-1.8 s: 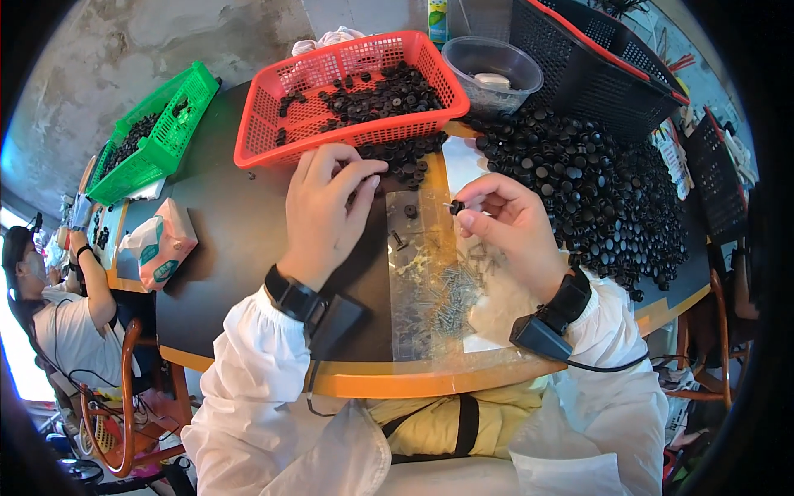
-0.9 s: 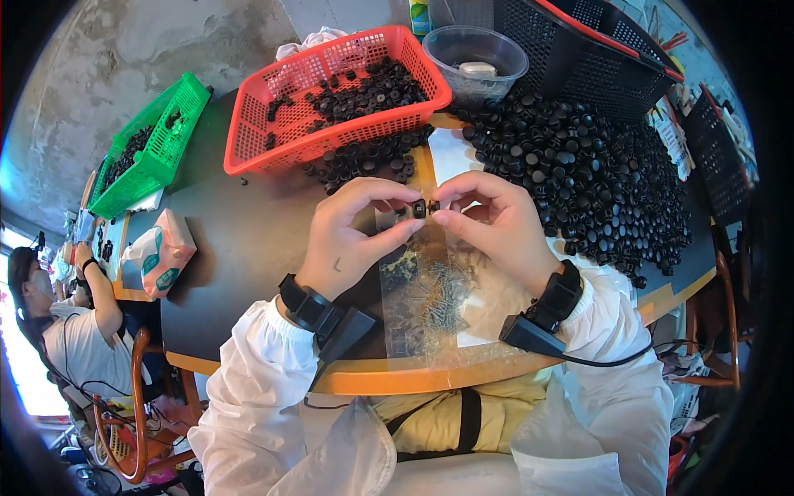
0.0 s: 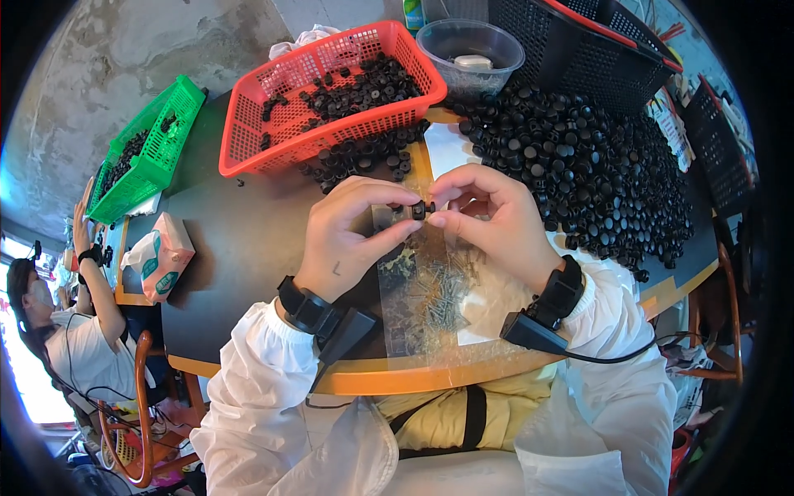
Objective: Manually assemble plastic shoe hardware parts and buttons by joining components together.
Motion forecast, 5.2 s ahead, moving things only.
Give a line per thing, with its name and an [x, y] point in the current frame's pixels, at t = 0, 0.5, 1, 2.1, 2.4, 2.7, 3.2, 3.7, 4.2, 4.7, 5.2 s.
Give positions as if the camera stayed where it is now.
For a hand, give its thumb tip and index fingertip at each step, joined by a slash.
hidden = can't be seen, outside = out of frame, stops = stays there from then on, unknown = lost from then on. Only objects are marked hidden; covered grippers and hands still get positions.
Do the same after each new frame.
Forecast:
black round button cap: [418, 211] [423, 214] [428, 215] [455, 270] [452, 261] [449, 251] hidden hidden hidden hidden hidden
small black plastic stud: hidden hidden hidden hidden hidden hidden hidden hidden [413, 169] [438, 198] [433, 203]
left hand: [411, 226]/[409, 197] [413, 231]/[411, 199] [420, 232]/[422, 198] [447, 287]/[448, 254] [452, 298]/[461, 274] [448, 288]/[447, 222] [372, 204]/[379, 195] [274, 154]/[284, 152] [391, 220]/[391, 197] [418, 241]/[419, 231] [399, 207]/[404, 189]
right hand: [435, 219]/[431, 198] [435, 224]/[435, 204] [435, 221]/[436, 202] [450, 287]/[457, 284] [448, 301]/[453, 300] [448, 279]/[447, 259] [625, 117]/[636, 115] [486, 142]/[471, 130] [430, 171]/[412, 155] [450, 207]/[437, 188] [441, 208]/[428, 190]

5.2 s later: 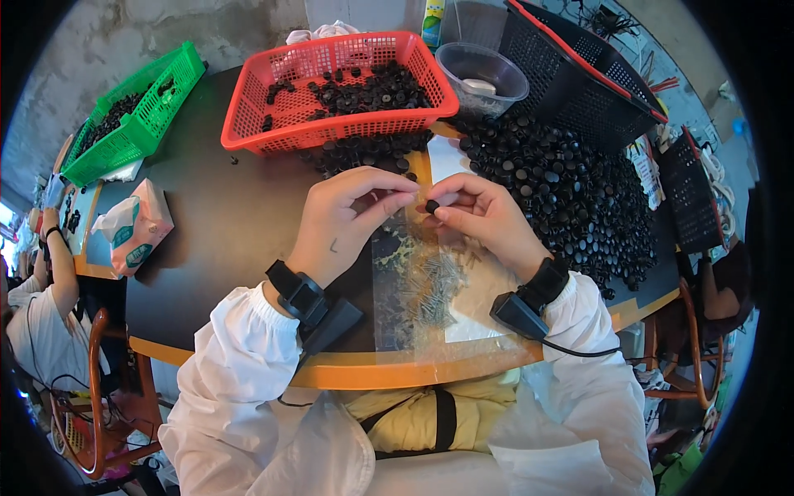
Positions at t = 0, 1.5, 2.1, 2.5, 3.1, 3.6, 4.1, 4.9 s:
small black plastic stud: [432, 206] [444, 188] [447, 180] [441, 185] [438, 190] [438, 193] stops
black round button cap: hidden hidden hidden [391, 172] [421, 187] [427, 195] stops
left hand: [403, 205]/[410, 189] [398, 190]/[400, 170] [390, 173]/[401, 157] [389, 185]/[394, 166] [417, 199]/[418, 173] [425, 210]/[426, 182] stops
right hand: [439, 212]/[428, 193] [451, 201]/[439, 184] [453, 188]/[444, 176] [447, 196]/[439, 179] [441, 205]/[439, 187] stops

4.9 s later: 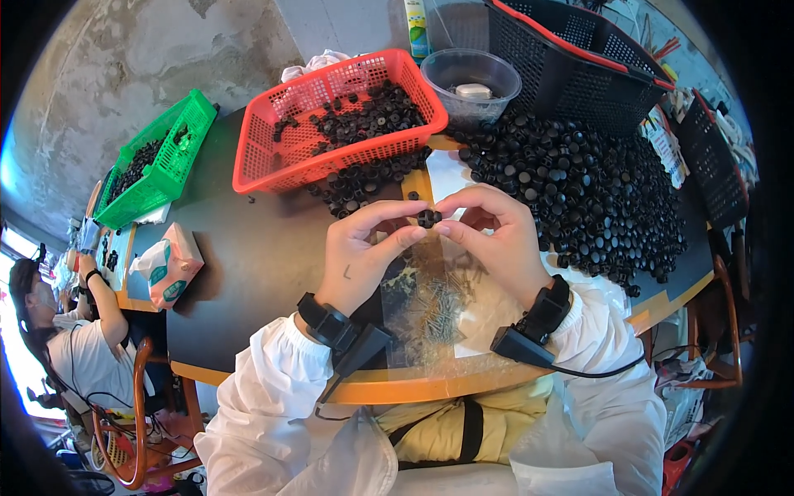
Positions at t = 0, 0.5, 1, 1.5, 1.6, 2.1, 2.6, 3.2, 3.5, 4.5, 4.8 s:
black round button cap: [426, 218] [440, 250] [454, 266] hidden hidden hidden hidden hidden hidden hidden hidden
small black plastic stud: [413, 196] [413, 196] [413, 196] [413, 196] [413, 196] [413, 196] [417, 196] [440, 222] [434, 232] [451, 203] [444, 213]
left hand: [422, 232]/[423, 202] [434, 259]/[443, 237] [442, 274]/[462, 248] [438, 290]/[461, 268] [441, 286]/[464, 263] [334, 177]/[335, 162] [385, 227]/[388, 218] [419, 260]/[418, 251] [413, 234]/[411, 224] [399, 238]/[402, 213] [393, 232]/[398, 213]
right hand: [440, 229]/[441, 209] [433, 274]/[428, 254] [447, 285]/[460, 279] [442, 295]/[445, 288] [448, 299]/[450, 289] [616, 139]/[628, 138] [428, 198]/[420, 184] [445, 225]/[436, 211] [440, 236]/[432, 225] [454, 208]/[451, 200] [448, 220]/[443, 209]

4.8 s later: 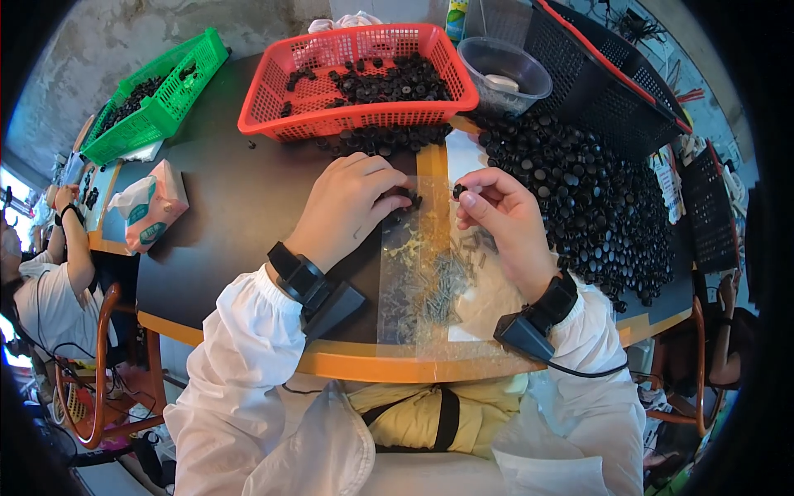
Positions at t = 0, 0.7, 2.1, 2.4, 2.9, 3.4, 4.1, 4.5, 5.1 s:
small black plastic stud: [459, 191] [454, 195] [449, 200] [445, 206] [444, 210] [445, 212] [452, 221] [447, 220] hidden
black round button cap: hidden hidden [433, 203] [432, 207] [431, 212] [433, 213] [437, 224] [433, 220] [441, 232]
left hand: [399, 202]/[408, 183] [367, 170]/[361, 147] [427, 214]/[434, 186] [430, 223]/[436, 192] [429, 227]/[433, 198] [430, 226]/[432, 196] [436, 244]/[434, 204] [440, 246]/[420, 205] [442, 255]/[434, 211]
right hand: [462, 199]/[457, 187] [457, 202]/[452, 190] [449, 213]/[448, 196] [448, 220]/[447, 200] [444, 223]/[446, 202] [445, 226]/[447, 205] [444, 237]/[452, 211] [449, 238]/[445, 212] [445, 233]/[424, 221]

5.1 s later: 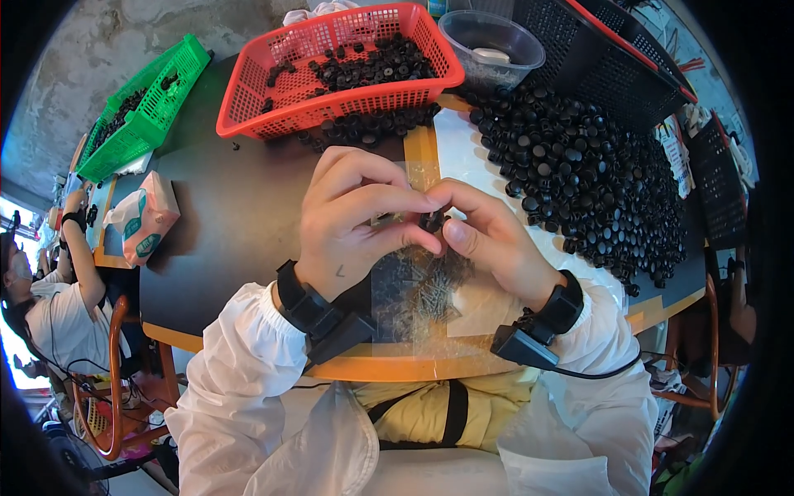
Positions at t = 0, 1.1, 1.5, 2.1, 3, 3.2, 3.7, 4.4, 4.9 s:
large black round button: hidden hidden hidden hidden [405, 131] [447, 158] [447, 188] [445, 194] [434, 194]
small metal pin: hidden hidden hidden hidden hidden hidden hidden [432, 199] [374, 127]
left hand: [435, 247]/[422, 200] [393, 240]/[383, 174] [305, 125]/[318, 120] [301, 115]/[313, 114] [407, 227]/[410, 218] [421, 247]/[426, 237] [419, 241]/[422, 236] [413, 208]/[418, 198] [364, 150]/[362, 140]
right hand: [435, 224]/[413, 211] [513, 171]/[519, 148] [634, 137]/[640, 128] [408, 168]/[403, 154] [423, 141]/[415, 112] [457, 170]/[448, 138] [446, 196]/[433, 180] [447, 206]/[441, 181] [438, 210]/[429, 186]

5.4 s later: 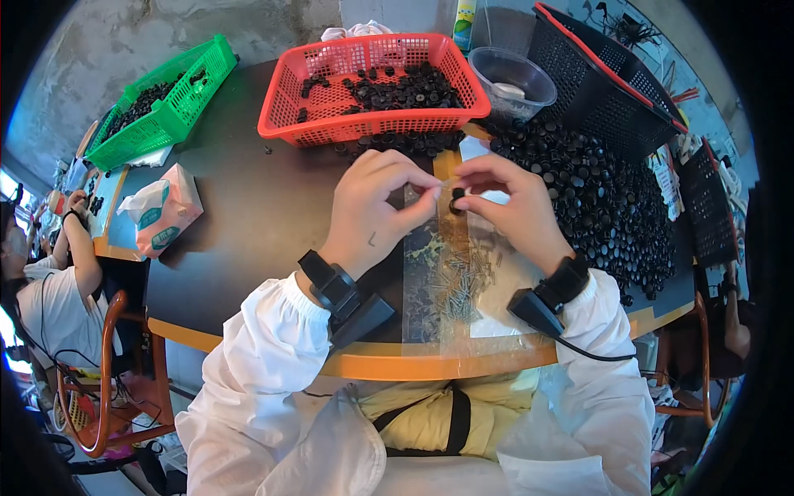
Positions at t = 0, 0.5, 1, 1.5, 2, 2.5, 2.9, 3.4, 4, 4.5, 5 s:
small metal pin: [445, 182] [461, 211] [462, 213] [462, 211] [463, 209] hidden hidden hidden hidden hidden hidden
small black plastic stud: [458, 193] [473, 207] [474, 206] [470, 208] [472, 206] [468, 200] [498, 170] [486, 179] [470, 204] [476, 209] hidden
black round button cap: hidden hidden hidden hidden hidden hidden hidden [448, 183] [456, 204] [463, 209] [469, 215]
left hand: [428, 192]/[426, 185] [442, 219]/[442, 211] [441, 219]/[440, 212] [447, 222]/[448, 213] [444, 216]/[446, 207] [443, 208]/[443, 197] [417, 203]/[422, 186] [443, 200]/[445, 179] [453, 218]/[454, 189] [459, 224]/[460, 195] [458, 228]/[462, 194]
right hand: [462, 200]/[462, 181] [477, 217]/[476, 197] [479, 218]/[476, 197] [472, 217]/[471, 200] [477, 216]/[470, 197] [473, 208]/[468, 194] [509, 168]/[493, 163] [488, 186]/[487, 174] [473, 216]/[474, 195] [475, 221]/[479, 200] [476, 221]/[460, 204]

